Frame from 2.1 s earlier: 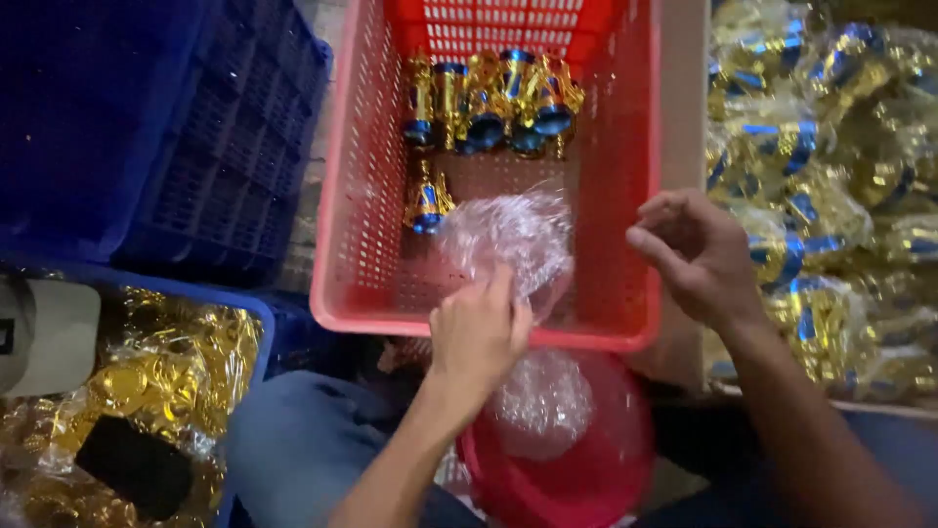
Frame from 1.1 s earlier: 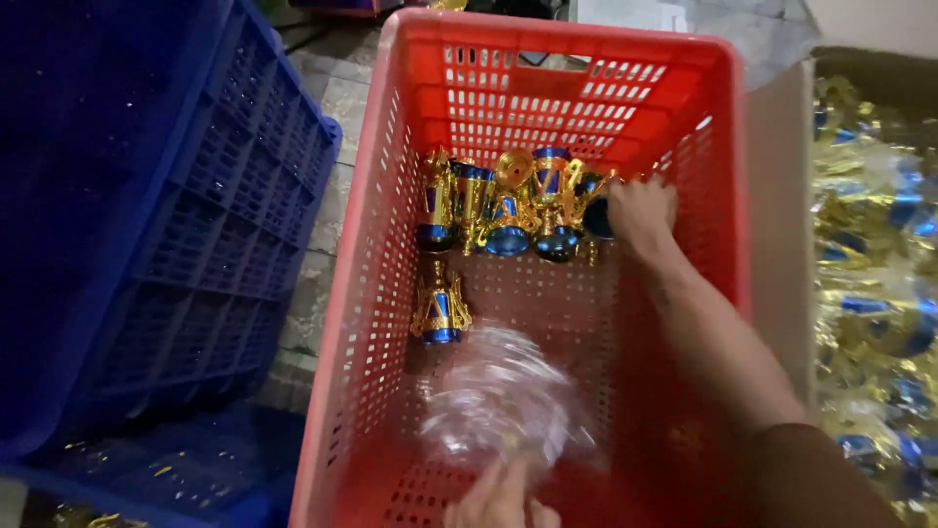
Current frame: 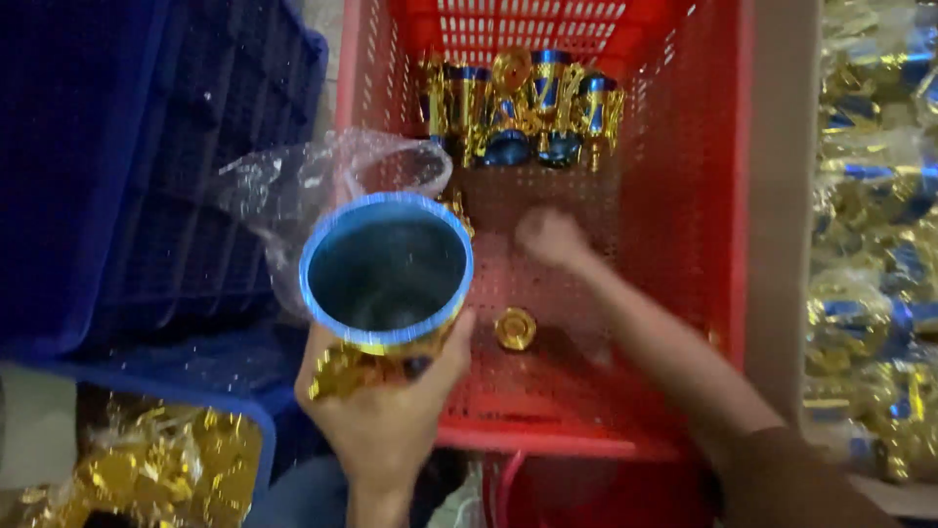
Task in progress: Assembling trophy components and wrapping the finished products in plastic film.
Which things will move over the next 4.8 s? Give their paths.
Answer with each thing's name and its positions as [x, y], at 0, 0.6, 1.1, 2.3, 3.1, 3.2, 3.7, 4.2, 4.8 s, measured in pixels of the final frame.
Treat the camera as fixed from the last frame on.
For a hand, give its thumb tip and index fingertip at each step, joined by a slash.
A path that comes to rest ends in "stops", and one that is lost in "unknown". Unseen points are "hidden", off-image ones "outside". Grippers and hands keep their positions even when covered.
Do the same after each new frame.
gold and blue trophy cup: [387, 301] [467, 281] [620, 371] [834, 398] [751, 360] [727, 371] [646, 384] [778, 324] [769, 327]
round gold trophy lid: [514, 329] [608, 347] [698, 364] outside [834, 357] [805, 367] [633, 351] [907, 315] [826, 308]
clear plastic film: [315, 191] [389, 211] [519, 298] [666, 323] [599, 368] [636, 363] [686, 358] [802, 317] [679, 307]
left hand: [465, 310]/[387, 285] [521, 316]/[442, 254] [628, 399]/[596, 310] [660, 365]/[637, 330] [668, 376]/[668, 369] [649, 367]/[648, 359] [681, 398]/[696, 396] [649, 369]/[609, 275] [615, 357]/[552, 330]
right hand: [522, 228]/[524, 238] [509, 269]/[515, 265] [698, 398]/[668, 320] [820, 455]/outside [728, 369]/[859, 343] [689, 388]/[834, 356] [613, 383]/[632, 360] [829, 319]/[892, 269] [725, 332]/[871, 292]

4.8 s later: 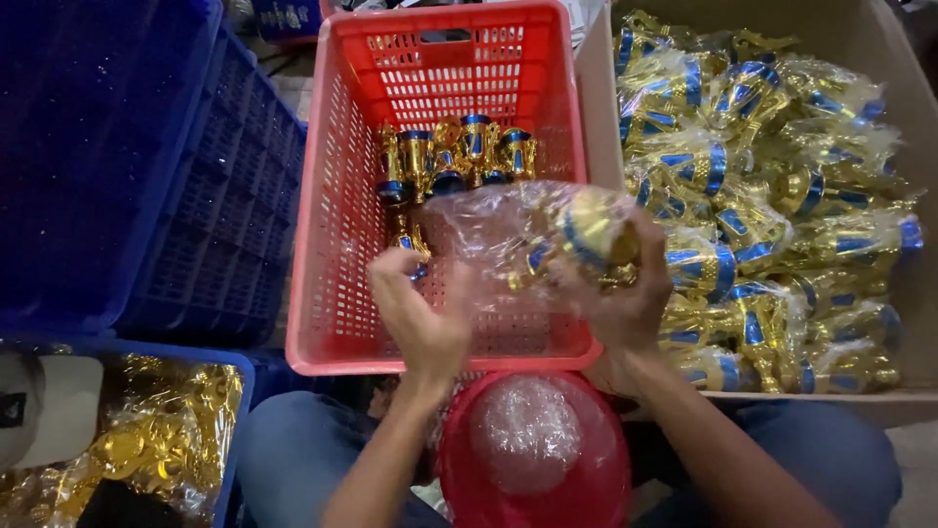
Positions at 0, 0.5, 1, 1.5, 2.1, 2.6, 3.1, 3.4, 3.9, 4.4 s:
gold and blue trophy cup: [575, 245] [523, 284] [541, 260] [517, 309] [524, 314] [524, 312] [547, 253] [512, 257] [486, 278] [455, 292]
round gold trophy lid: [604, 226] [517, 265] [538, 244] [534, 290] [539, 300] [539, 297] [541, 238] [508, 246] [487, 229] [455, 239]
clear plastic film: [520, 242] [526, 281] [587, 289] [594, 323] [600, 318] [603, 318] [595, 280] [533, 262] [500, 272] [474, 285]
left hand: [467, 265]/[428, 255] [486, 257]/[483, 265] [612, 363]/[610, 356] [531, 355]/[513, 300] [531, 358]/[517, 295] [537, 369]/[532, 307] [482, 303]/[450, 272] [528, 309]/[514, 306] [463, 252]/[468, 247] [421, 260]/[430, 245]
right hand: [559, 259]/[621, 209] [511, 305]/[519, 252] [531, 298]/[563, 249] [528, 360]/[541, 252] [549, 331]/[522, 300] [537, 344]/[557, 278] [539, 299]/[559, 240] [530, 272]/[539, 269] [530, 262]/[537, 249] [584, 280]/[577, 248]

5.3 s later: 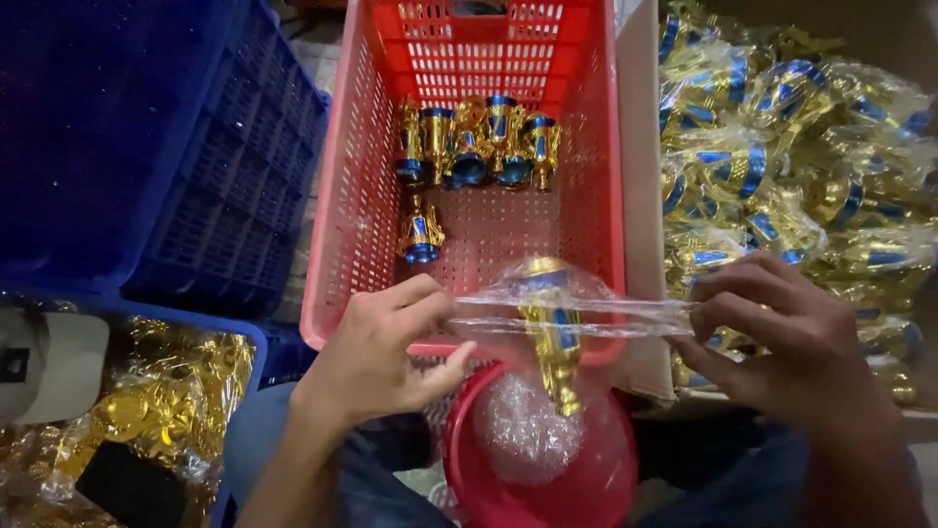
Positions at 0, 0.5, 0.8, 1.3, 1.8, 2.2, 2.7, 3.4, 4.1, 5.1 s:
gold and blue trophy cup: [551, 331] [524, 353] [628, 392] [589, 405] [577, 399] [560, 378] [584, 414] [583, 367] [576, 358] [559, 375]
round gold trophy lid: [541, 268] [528, 283] [615, 315] [562, 321] hidden hidden hidden [556, 300] [563, 286] hidden
clear plastic film: [560, 317] [540, 325] [594, 356] [580, 394] [568, 379] [557, 370] [578, 414] [584, 357] [573, 351] [564, 363]
left hand: [473, 346]/[454, 331] [456, 296]/[435, 293] [515, 303]/[507, 311] [606, 368]/[604, 350] [537, 306]/[581, 314] [563, 345]/[579, 269] [589, 351]/[609, 336] [571, 351]/[567, 359] [557, 322]/[570, 339] [568, 325]/[567, 335]
right hand: [665, 342]/[698, 336] [667, 362]/[672, 380] [700, 294]/[676, 317] [593, 349]/[586, 367] [584, 351]/[563, 374] [555, 363]/[545, 387] [568, 384]/[587, 406] [574, 348]/[568, 342] [565, 340]/[560, 316] [572, 372]/[576, 368]

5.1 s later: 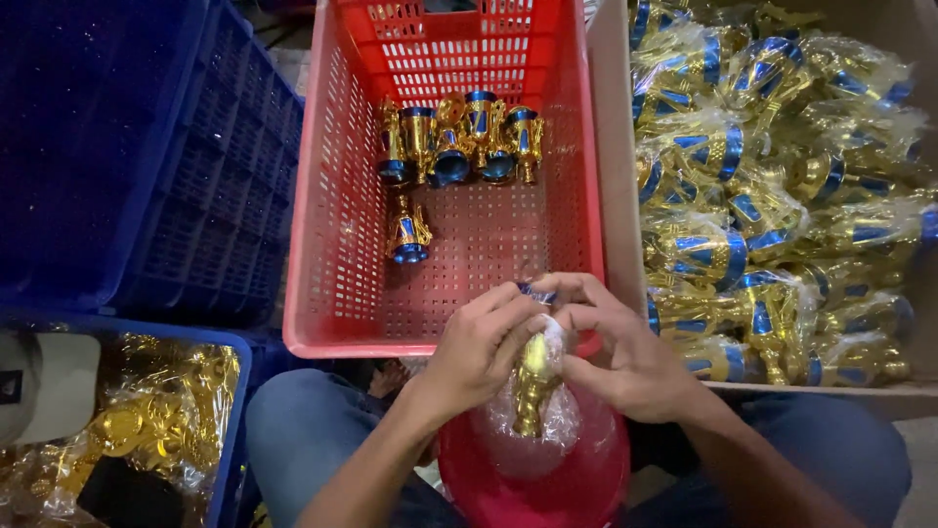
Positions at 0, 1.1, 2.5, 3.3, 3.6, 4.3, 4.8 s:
gold and blue trophy cup: [535, 367] [530, 340] [541, 352] [556, 364] [565, 359] [561, 358] [562, 332]
round gold trophy lid: hidden [567, 279] [544, 277] [541, 285] [539, 288] [544, 282] [533, 279]
clear plastic film: [539, 355] [542, 329] [543, 344] [553, 355] [565, 350] [561, 340] [557, 313]
left hand: [542, 317]/[543, 326] [513, 288]/[507, 300] [542, 319]/[540, 331] [568, 343]/[575, 332] [566, 336]/[570, 320] [553, 322]/[557, 320] [541, 316]/[544, 322]
right hand: [547, 363]/[551, 359] [596, 349]/[601, 384] [551, 343]/[555, 354] [561, 347]/[554, 334] [572, 342]/[570, 346] [561, 336]/[577, 330] [552, 327]/[550, 314]

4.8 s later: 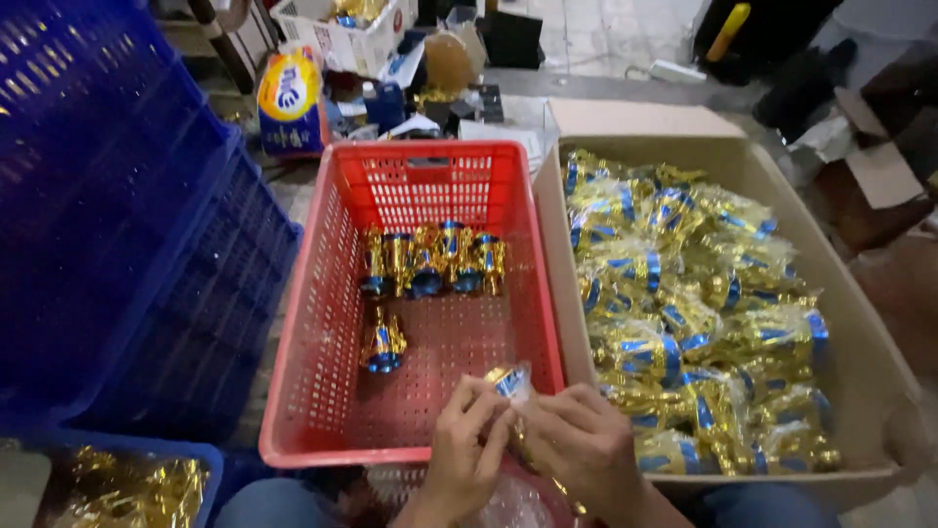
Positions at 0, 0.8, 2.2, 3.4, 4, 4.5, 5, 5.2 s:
gold and blue trophy cup: [528, 425] [555, 459] [524, 420] [694, 240] [690, 247] hidden hidden hidden
round gold trophy lid: [500, 377] [519, 395] [530, 369] hidden hidden hidden hidden hidden
clear plastic film: [522, 408] [554, 442] [515, 415] [694, 240] [690, 247] hidden hidden hidden
left hand: [509, 411]/[512, 417] [527, 426]/[528, 434] [453, 371]/[463, 389] [446, 377]/[454, 379] [441, 358]/[452, 355] [408, 370]/[423, 364] [420, 371]/[430, 366] [464, 404]/[454, 393]
right hand: [518, 420]/[516, 407] [511, 454]/[546, 450] [533, 420]/[562, 376] [672, 261]/[699, 231] [682, 237]/[705, 227] outside/[515, 507] [540, 527]/[539, 527] [546, 527]/[550, 521]

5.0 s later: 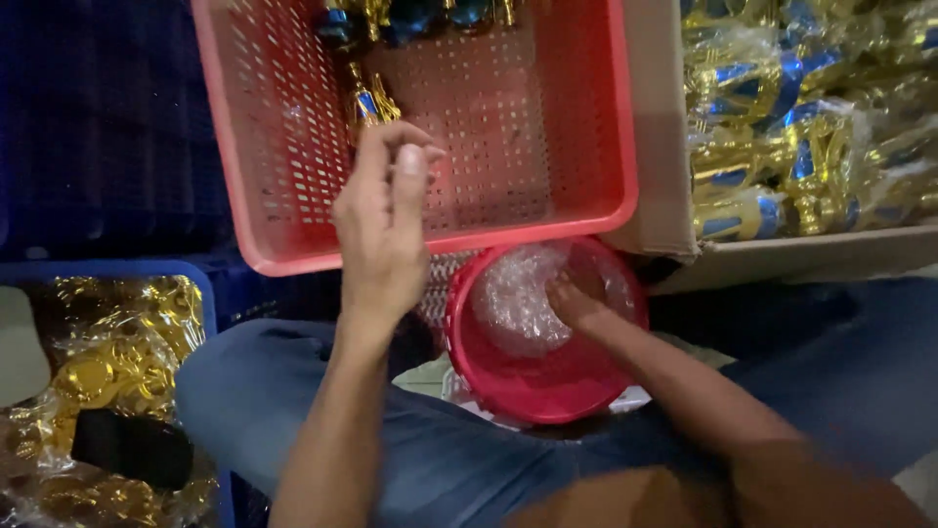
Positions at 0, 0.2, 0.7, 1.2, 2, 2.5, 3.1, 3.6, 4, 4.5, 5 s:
clear plastic film: [525, 296] [526, 299] [538, 173] [556, 141] [538, 144] [545, 182] [493, 99] [515, 99] [559, 167] [553, 148] [516, 155]
left hand: [414, 157]/[429, 147] [486, 198]/[468, 182] [530, 215]/[518, 221] [490, 126]/[498, 136] [412, 120]/[418, 104] [459, 174]/[451, 131] [388, 136]/[407, 125] [421, 134]/[410, 126] [544, 216]/[509, 162] [459, 167]/[461, 200] [412, 130]/[429, 136]
right hand: [556, 291]/[554, 291] [569, 298]/[572, 292] [592, 164]/[601, 156] [599, 174]/[606, 87] [692, 116]/[639, 157] [634, 185]/[627, 219] [701, 114]/[664, 165] [590, 222]/[563, 138] [644, 129]/[610, 181] [598, 191]/[584, 207] [605, 203]/[638, 233]

